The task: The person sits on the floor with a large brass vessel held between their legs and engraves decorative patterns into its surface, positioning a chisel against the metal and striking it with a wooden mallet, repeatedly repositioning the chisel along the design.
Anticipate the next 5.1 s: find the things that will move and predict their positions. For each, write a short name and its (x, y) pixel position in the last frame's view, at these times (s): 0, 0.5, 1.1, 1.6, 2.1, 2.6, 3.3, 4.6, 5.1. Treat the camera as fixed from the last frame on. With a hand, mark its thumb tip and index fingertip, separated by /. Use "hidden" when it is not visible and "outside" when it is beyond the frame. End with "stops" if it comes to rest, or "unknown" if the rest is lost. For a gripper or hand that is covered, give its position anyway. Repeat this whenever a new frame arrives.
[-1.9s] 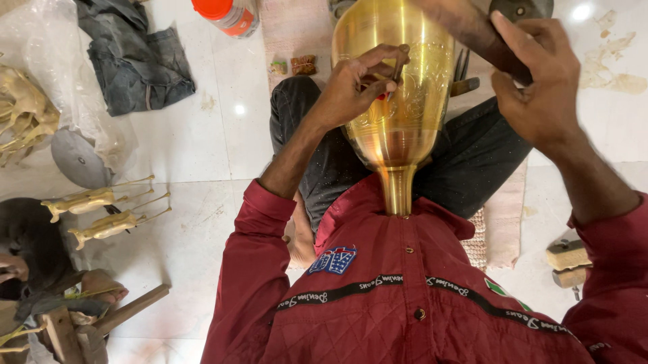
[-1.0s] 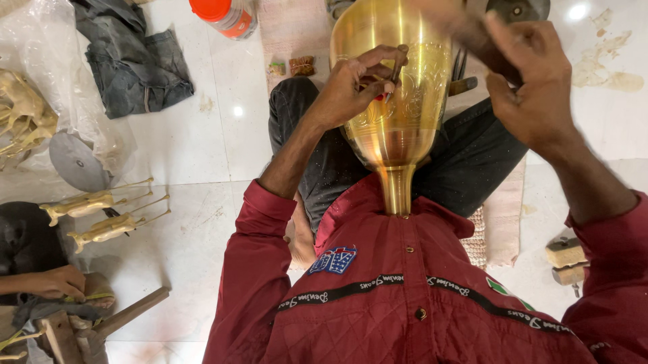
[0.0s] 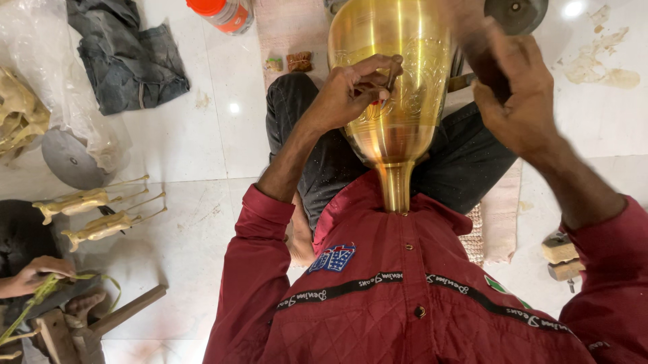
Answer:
large brass vase: (390, 83) (390, 83) (390, 83) (382, 75) (378, 77) (376, 84) stops
small metal chisel: (393, 75) (389, 80) (349, 67) outside outside (415, 46) (422, 54) (437, 88) (434, 100)
flat wooden mallet stick: (480, 53) (464, 43) (450, 53) (461, 97) (447, 101) (446, 105) (480, 81) (513, 131) (498, 147)
left hand: (378, 91)/(393, 60) (379, 98)/(391, 66) (354, 74)/(355, 51) outside outside (405, 59)/(420, 22) (411, 70)/(435, 32) (415, 93)/(449, 81) (412, 102)/(437, 104)
right hand: (486, 80)/(479, 38) (491, 79)/(488, 35) (497, 96)/(490, 56) (426, 125)/(433, 119) (426, 125)/(419, 123) (453, 145)/(470, 110) (492, 118)/(501, 73) (464, 164)/(507, 141) (461, 171)/(498, 149)

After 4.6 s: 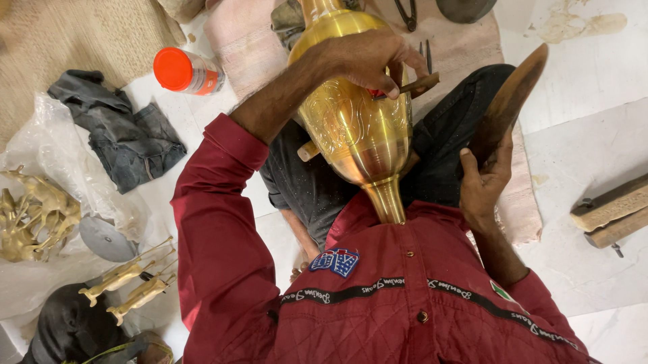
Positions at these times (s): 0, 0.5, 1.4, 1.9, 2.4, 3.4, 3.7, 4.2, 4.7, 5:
small metal chisel: (415, 85) (414, 98) (414, 97) (411, 75) (381, 51) (386, 46) (391, 46) (397, 49) (395, 53) (401, 59)
flat wooden mallet stick: (506, 106) (494, 127) (488, 123) (482, 85) (479, 10) (437, 57) (468, 26) (452, 31) (436, 91) (434, 96)
left hand: (395, 96)/(425, 75) (394, 105)/(419, 101) (394, 103)/(415, 102) (392, 83)/(416, 66) (376, 71)/(382, 44) (380, 65)/(388, 27) (382, 65)/(394, 32) (385, 69)/(400, 33) (385, 69)/(401, 36) (386, 79)/(406, 46)
right hand: (465, 151)/(503, 118) (464, 159)/(494, 129) (463, 157)/(493, 127) (483, 123)/(504, 76) (489, 42)/outside (469, 81)/(458, 38) (472, 56)/(474, 4) (471, 68)/(477, 12) (450, 128)/(453, 85) (452, 132)/(451, 91)

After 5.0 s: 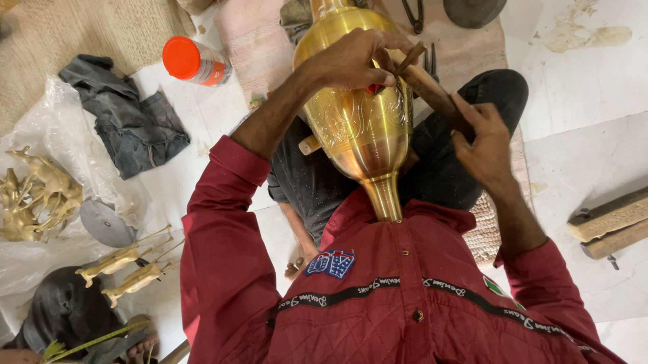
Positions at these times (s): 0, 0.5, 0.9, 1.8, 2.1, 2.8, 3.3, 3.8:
small metal chisel: (407, 61) (413, 72) (420, 90) (418, 107) (414, 108) (404, 64) (408, 72) (386, 62)
flat wooden mallet stick: (437, 99) (482, 67) (505, 103) (485, 133) (466, 130) (506, 38) (479, 61) (444, 31)
left hand: (391, 80)/(412, 48) (397, 84)/(423, 60) (400, 99)/(425, 93) (399, 111)/(420, 117) (396, 111)/(414, 116) (388, 81)/(406, 57) (391, 84)/(411, 67) (377, 77)/(387, 50)
right hand: (453, 135)/(455, 95) (465, 125)/(491, 75) (457, 146)/(492, 114) (456, 155)/(488, 133) (460, 155)/(488, 134) (487, 90)/(501, 35) (476, 103)/(490, 64) (487, 63)/(483, 22)

